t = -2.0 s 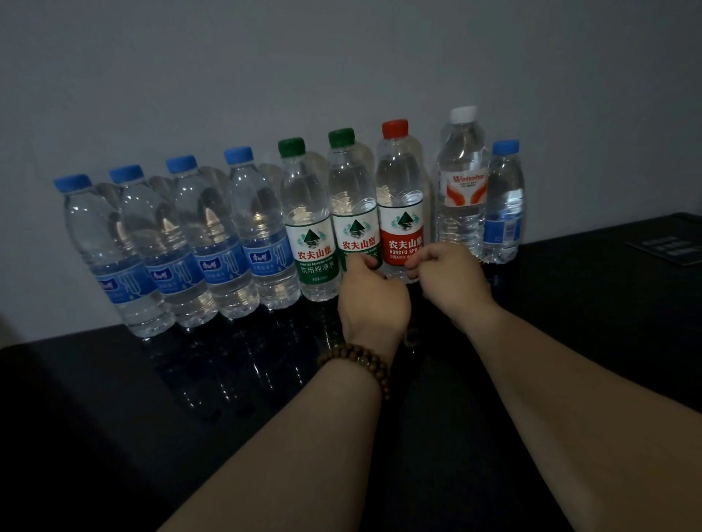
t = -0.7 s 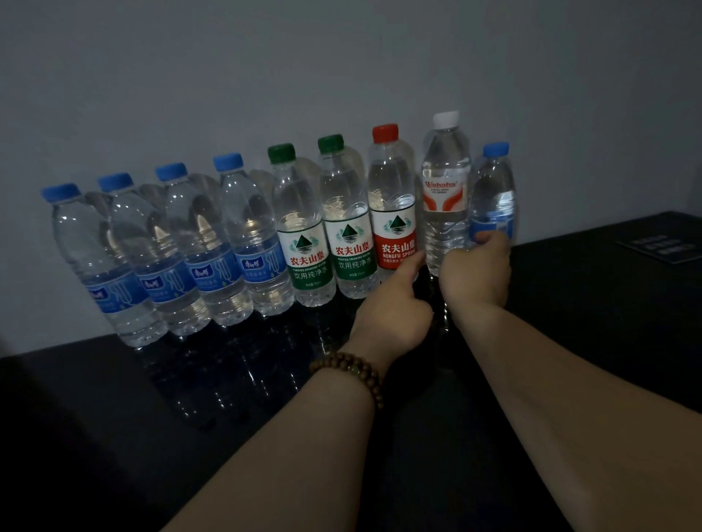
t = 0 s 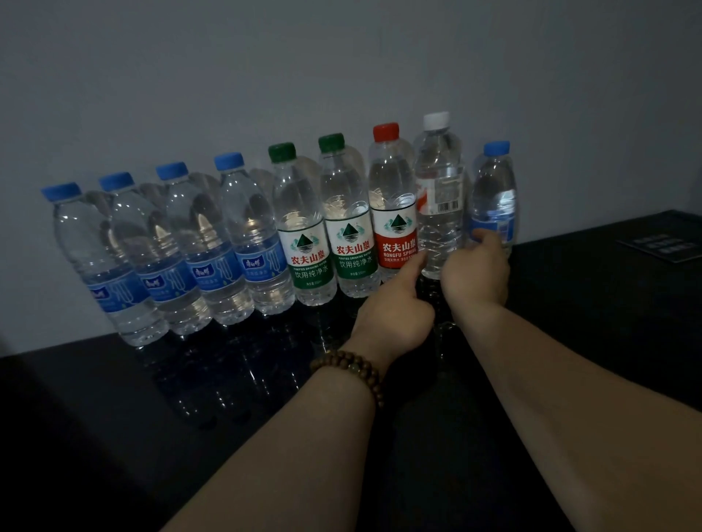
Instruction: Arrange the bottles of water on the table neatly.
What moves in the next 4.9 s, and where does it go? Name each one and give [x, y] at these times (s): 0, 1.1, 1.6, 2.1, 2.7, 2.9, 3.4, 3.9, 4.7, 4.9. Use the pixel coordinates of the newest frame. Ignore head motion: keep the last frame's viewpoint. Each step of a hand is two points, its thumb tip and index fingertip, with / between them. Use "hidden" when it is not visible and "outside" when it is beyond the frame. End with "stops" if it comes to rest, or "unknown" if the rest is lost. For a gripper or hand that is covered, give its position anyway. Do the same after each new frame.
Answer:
left hand: [423, 318]/[425, 250] [422, 318]/[427, 255] [424, 318]/[431, 260] [423, 322]/[430, 254] [425, 319]/[435, 260] [426, 318]/[435, 261] [421, 312]/[428, 268] [431, 272]/[428, 261] [508, 286]/[506, 238] [509, 292]/[505, 239]
right hand: [465, 245]/[474, 230] [472, 247]/[479, 234] [476, 234]/[474, 238] [463, 234]/[466, 234] [451, 243]/[460, 236] [448, 245]/[447, 246] [449, 249]/[443, 247] [512, 238]/[491, 236] [522, 238]/[509, 247] [521, 237]/[508, 245]

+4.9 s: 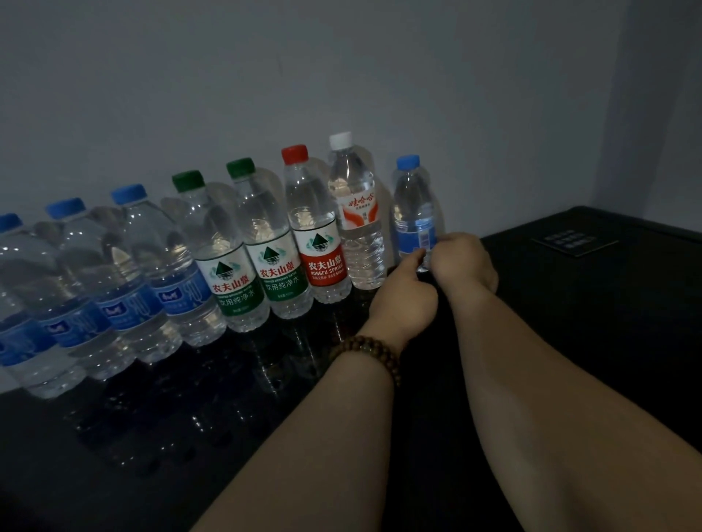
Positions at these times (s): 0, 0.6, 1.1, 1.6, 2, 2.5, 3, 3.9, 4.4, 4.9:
small blue-capped water bottle: [415, 216] [406, 218] [404, 218] [403, 219] stops
left hand: [430, 299]/[426, 247] [421, 296]/[408, 251] [417, 294]/[414, 261] [421, 291]/[430, 266] [416, 290]/[432, 273] [415, 286]/[427, 272] [415, 289]/[426, 270] [368, 258]/[380, 261] [381, 259]/[373, 249] [371, 264]/[366, 264]
right hand: [443, 244]/[433, 252] [451, 239]/[440, 252] [450, 244]/[438, 254] [439, 244]/[428, 256] [432, 247]/[421, 251] [428, 250]/[417, 253] [430, 248]/[423, 263] [428, 231]/[425, 233] [411, 231]/[415, 252] [402, 237]/[408, 264]

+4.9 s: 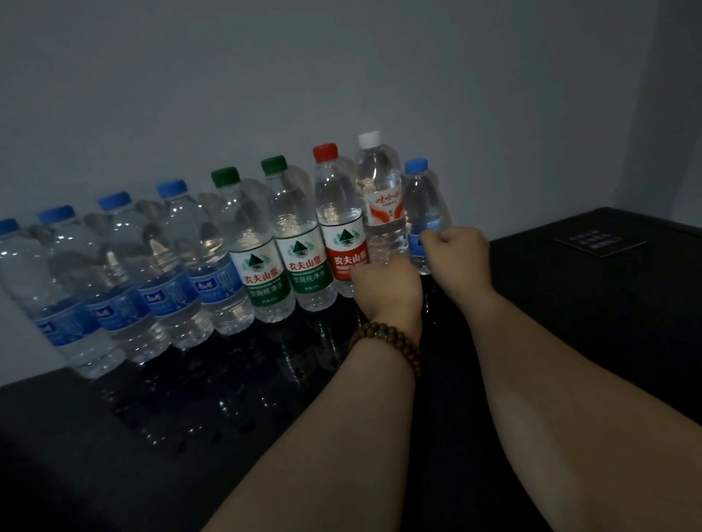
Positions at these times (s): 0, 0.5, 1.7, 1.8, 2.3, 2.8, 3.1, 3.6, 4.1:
left hand: [395, 260]/[389, 260] [306, 318]/[301, 290] [270, 310]/[262, 291] [269, 311]/[262, 292] [239, 304]/[231, 292] [192, 307]/[180, 308] [196, 321]/[179, 304] [133, 319]/[126, 318] [109, 329]/[55, 345]
right hand: [425, 235]/[432, 260] [336, 262]/[352, 267] [306, 296]/[299, 275] [304, 297]/[298, 275] [278, 305]/[266, 287] [272, 327]/[257, 285] [268, 326]/[250, 294] [261, 328]/[236, 297] [266, 324]/[241, 296]

